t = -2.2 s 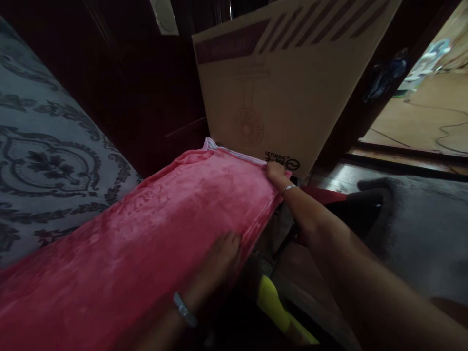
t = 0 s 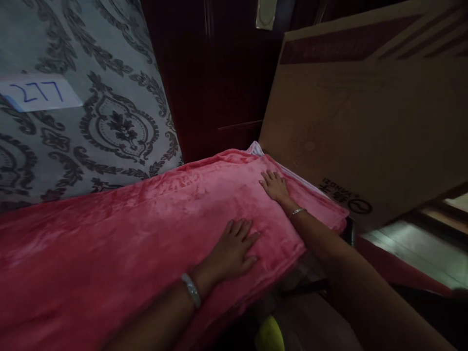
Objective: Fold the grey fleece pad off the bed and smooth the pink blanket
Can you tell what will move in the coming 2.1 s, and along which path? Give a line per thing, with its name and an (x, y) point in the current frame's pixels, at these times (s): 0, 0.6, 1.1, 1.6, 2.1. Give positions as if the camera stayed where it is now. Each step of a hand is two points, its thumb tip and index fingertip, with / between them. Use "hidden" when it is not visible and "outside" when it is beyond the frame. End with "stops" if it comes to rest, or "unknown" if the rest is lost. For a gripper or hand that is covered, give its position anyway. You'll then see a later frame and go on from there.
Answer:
pink fleece blanket: (132, 253) (129, 264) (133, 262) (146, 241) (142, 234)
left hand: (255, 261)/(259, 234) (193, 237)/(184, 220) (192, 240)/(182, 222) stops
right hand: (259, 180)/(261, 174) (264, 178)/(266, 172) (224, 195)/(220, 184) (248, 171)/(245, 165) (257, 164)/(256, 161)

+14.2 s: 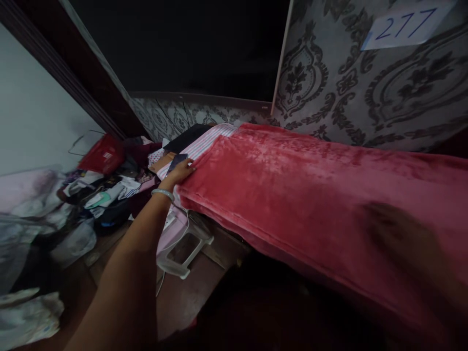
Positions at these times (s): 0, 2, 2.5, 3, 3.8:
pink fleece blanket: (358, 205) (342, 210) (349, 212) (358, 215) (372, 214)
right hand: (373, 221)/(364, 210) (409, 259)/(415, 237) (409, 259)/(413, 237) (398, 257)/(394, 238) (389, 283)/(369, 265)

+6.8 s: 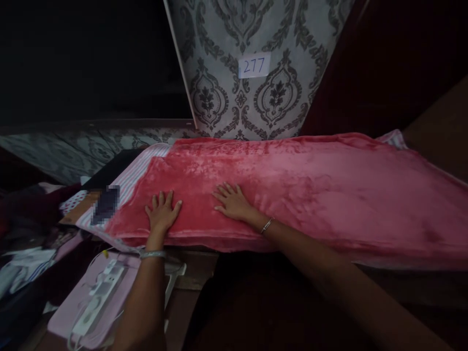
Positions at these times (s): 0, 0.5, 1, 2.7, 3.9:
pink fleece blanket: (282, 190) (278, 190) (272, 190) stops
left hand: (179, 201)/(170, 192) (180, 193)/(173, 187) (202, 177)/(197, 169) unknown
right hand: (213, 206)/(211, 192) (238, 205)/(237, 192) (233, 184)/(233, 173) (347, 180)/(349, 172) (287, 167)/(288, 159)

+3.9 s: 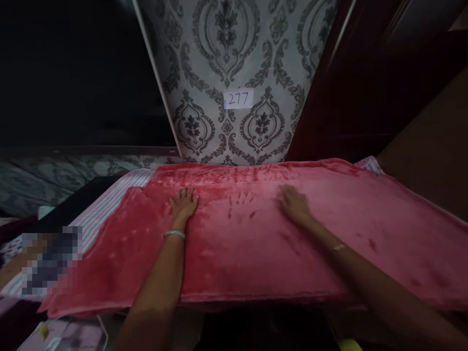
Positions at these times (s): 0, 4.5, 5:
pink fleece blanket: (267, 229) (259, 217) (260, 215)
left hand: (197, 196)/(191, 188) (115, 229)/(109, 230) (105, 245)/(101, 250)

